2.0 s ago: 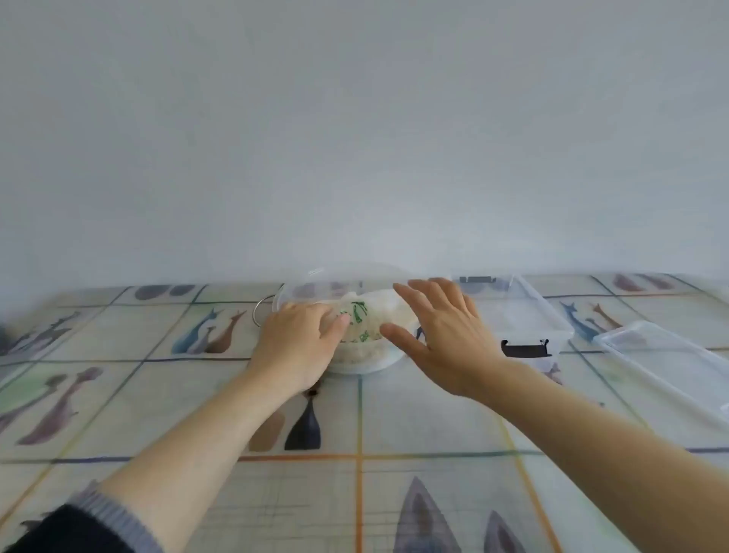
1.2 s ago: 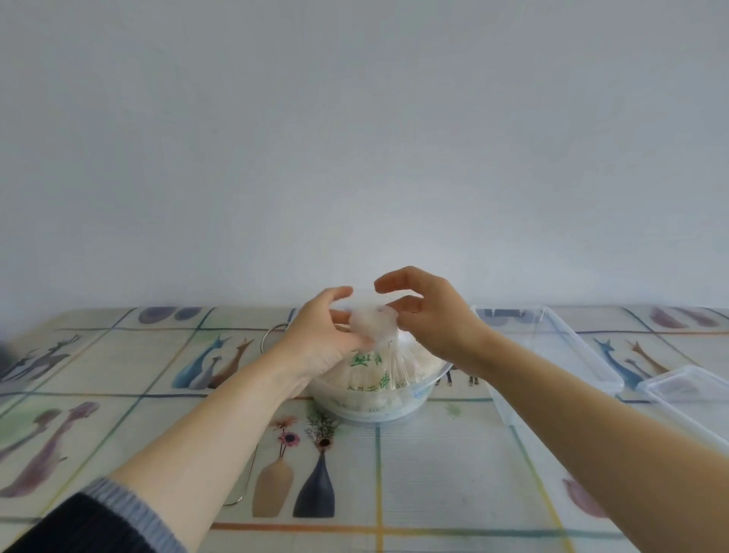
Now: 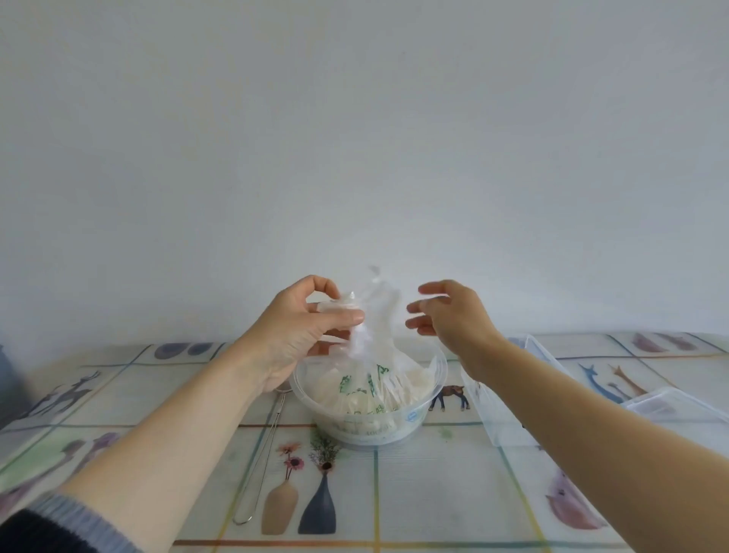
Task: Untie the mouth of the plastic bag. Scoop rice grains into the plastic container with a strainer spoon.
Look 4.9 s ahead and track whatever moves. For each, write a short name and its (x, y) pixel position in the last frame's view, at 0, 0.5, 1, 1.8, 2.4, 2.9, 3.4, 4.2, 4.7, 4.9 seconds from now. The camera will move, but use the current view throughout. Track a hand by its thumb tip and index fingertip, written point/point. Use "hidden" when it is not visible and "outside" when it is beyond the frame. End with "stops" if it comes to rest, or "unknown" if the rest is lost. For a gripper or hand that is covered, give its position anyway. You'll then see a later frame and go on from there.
metal mesh strainer spoon: (272, 424) (272, 424) (272, 424) (272, 424) (260, 426) (343, 288) (532, 290) (505, 372) (442, 378) (453, 359)
left hand: (368, 318)/(344, 300) (366, 318)/(333, 320) (314, 333)/(317, 333) (267, 344)/(270, 376) (271, 435)/(279, 449) (352, 324)/(350, 325) (450, 339)/(454, 332) (342, 328)/(311, 352) (323, 345)/(332, 359) (318, 352)/(329, 372)
right hand: (429, 305)/(418, 292) (379, 338)/(389, 291) (505, 337)/(463, 303) (394, 410)/(387, 300) (367, 380)/(356, 331) (374, 300)/(354, 332) (462, 327)/(441, 340) (503, 395)/(487, 408) (474, 383)/(470, 401) (497, 365)/(490, 367)

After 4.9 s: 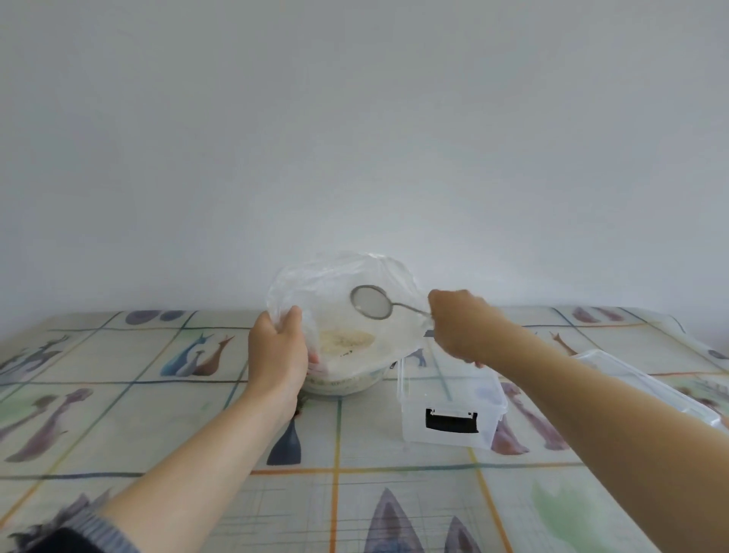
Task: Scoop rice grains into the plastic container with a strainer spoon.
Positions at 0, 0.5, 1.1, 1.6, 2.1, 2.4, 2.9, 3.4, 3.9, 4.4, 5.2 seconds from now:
translucent plastic bag of rice: (345, 322) (343, 322) (347, 323) (353, 323) (360, 324) (364, 327) (363, 323) (362, 324) (361, 321) (354, 319) (353, 324)
metal mesh strainer spoon: (404, 307) (363, 331) (372, 338) (384, 330) (422, 321) (475, 326) (520, 373) (493, 364) (491, 317) (383, 310) (372, 344)
left hand: (288, 307)/(298, 326) (296, 308)/(304, 321) (299, 302)/(303, 319) (307, 299)/(313, 317) (315, 303)/(321, 319) (322, 306)/(331, 320) (320, 305)/(322, 317) (318, 305)/(318, 317) (315, 304)/(316, 313) (308, 301)/(313, 317) (308, 302)/(308, 316)
right hand: (447, 321)/(441, 323) (413, 320)/(400, 328) (399, 329)/(415, 330) (413, 325)/(422, 329) (457, 318)/(467, 329) (512, 321)/(526, 336) (552, 366)/(567, 371) (523, 357)/(523, 356) (528, 330)/(532, 349) (437, 307)/(424, 320) (394, 342)/(405, 350)

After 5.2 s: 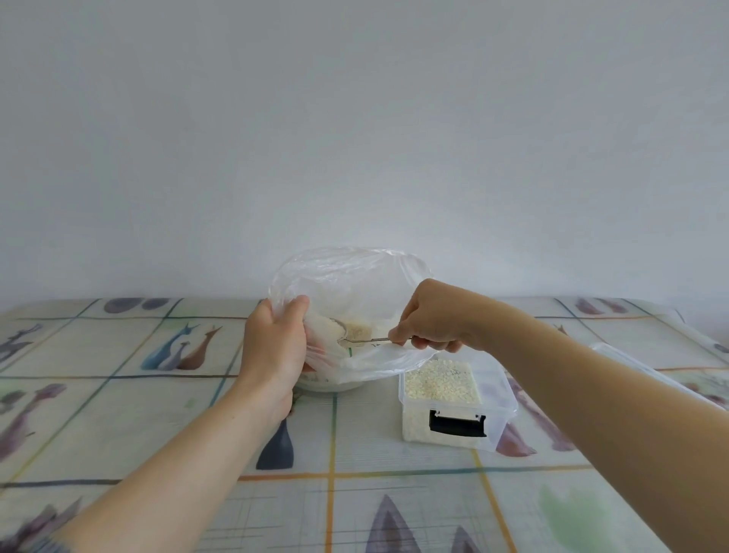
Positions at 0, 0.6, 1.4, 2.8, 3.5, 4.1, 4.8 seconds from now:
translucent plastic bag of rice: (350, 317) (357, 318) (366, 319) (362, 314) (358, 315) (344, 317) (354, 317)
metal mesh strainer spoon: (370, 340) (386, 336) (460, 326) (510, 340) (390, 308) (356, 337) (374, 332)
left hand: (300, 294)/(300, 309) (307, 295)/(309, 309) (323, 305)/(330, 320) (319, 306)/(330, 316) (305, 286)/(308, 308) (299, 286)/(306, 302) (304, 284)/(309, 298)
right hand: (394, 337)/(405, 345) (419, 336)/(427, 350) (503, 329)/(515, 348) (561, 351)/(556, 364) (439, 305)/(434, 316) (391, 318)/(389, 321) (403, 330)/(411, 335)

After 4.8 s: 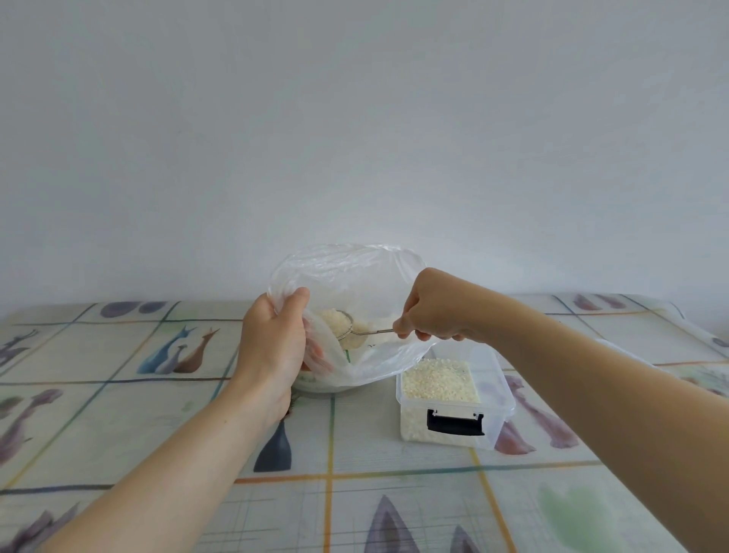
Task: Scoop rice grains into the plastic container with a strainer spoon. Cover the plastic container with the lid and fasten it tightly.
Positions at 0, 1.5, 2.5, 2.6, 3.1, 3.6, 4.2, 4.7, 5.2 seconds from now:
metal mesh strainer spoon: (370, 332) (480, 325) (466, 350) (470, 346) (490, 343) (436, 283) (296, 385) (319, 453) (328, 458)
left hand: (299, 285)/(304, 299) (325, 303)/(332, 320) (310, 297)/(317, 308) (310, 299)/(318, 311) (314, 301)/(321, 312) (307, 269)/(335, 301) (121, 328)/(141, 337) (314, 346)/(317, 362) (425, 378)/(411, 398)
right hand: (399, 330)/(407, 334) (562, 339)/(573, 353) (528, 356)/(520, 361) (527, 351)/(518, 353) (548, 361)/(551, 380) (488, 318)/(482, 338) (331, 414)/(327, 432) (381, 448)/(368, 447) (531, 384)/(519, 390)

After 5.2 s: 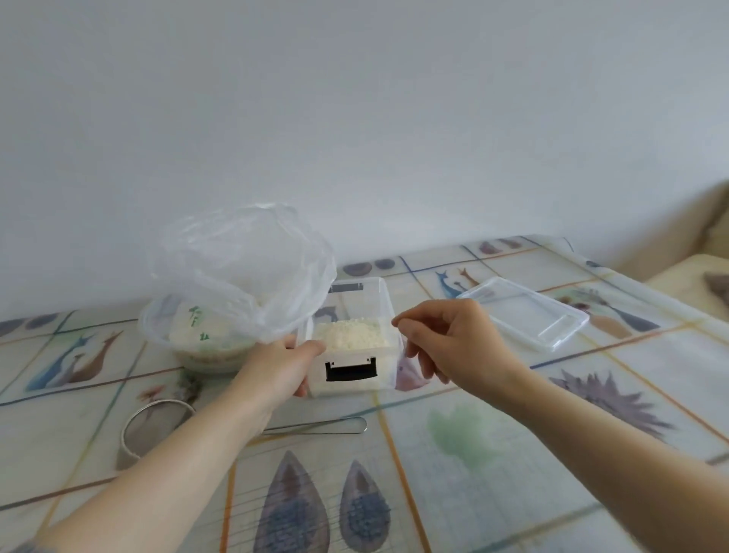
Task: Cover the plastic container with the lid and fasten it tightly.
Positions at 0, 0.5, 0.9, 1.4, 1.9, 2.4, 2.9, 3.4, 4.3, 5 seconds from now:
clear plastic container with black latches: (353, 336) (353, 336) (353, 336) (353, 336) (353, 336) (353, 336) (353, 336) (384, 334) (393, 325) (386, 323)
clear rectangular plastic lid: (524, 311) (524, 311) (526, 309) (522, 299) (474, 270) (389, 303) (374, 313) (388, 310) (386, 298) (383, 296)
left hand: (321, 338)/(312, 359) (389, 273)/(391, 274) (478, 297)/(468, 304) (473, 294)/(466, 297) (457, 298)/(454, 288) (358, 313)/(344, 310) (344, 326)/(347, 327) (355, 324)/(356, 314) (341, 307)/(350, 308) (340, 303)/(346, 311)
right hand: (406, 324)/(396, 331) (531, 320)/(523, 320) (547, 321)/(568, 325) (565, 305)/(581, 295) (529, 268)/(551, 253) (434, 279)/(438, 262) (398, 279)/(402, 267) (418, 281)/(428, 277) (432, 290)/(429, 306) (442, 290)/(438, 307)

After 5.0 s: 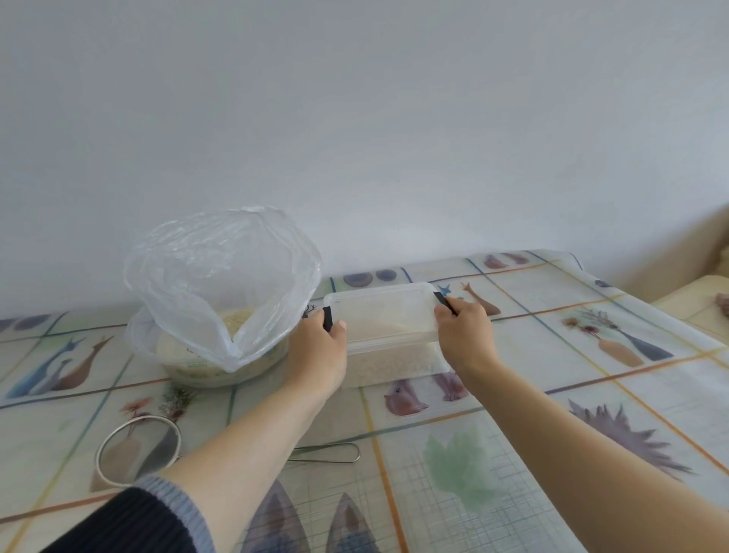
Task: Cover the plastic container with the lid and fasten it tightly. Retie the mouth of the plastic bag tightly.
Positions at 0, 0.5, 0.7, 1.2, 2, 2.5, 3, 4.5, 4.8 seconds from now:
translucent plastic bag of rice: (222, 296) (222, 296) (222, 296) (222, 296) (239, 312) (253, 323) (249, 340) (269, 335) (270, 330)
clear plastic container with black latches: (385, 342) (382, 309) (383, 308) (364, 294) stops
clear rectangular plastic lid: (383, 314) (379, 285) (380, 285) (359, 280) stops
left hand: (338, 319)/(343, 328) (348, 295)/(334, 277) (348, 291)/(327, 274) (322, 347)/(322, 359) (247, 321)/(248, 293) (224, 305)/(236, 302) (229, 296)/(226, 295) (231, 337)/(233, 274) (226, 317)/(228, 272)
right hand: (446, 308)/(441, 327) (437, 280)/(426, 291) (434, 276)/(421, 284) (344, 291)/(379, 227) (216, 298)/(218, 286) (247, 286)/(187, 236) (221, 306)/(238, 311) (241, 285)/(232, 285) (234, 272)/(232, 273)

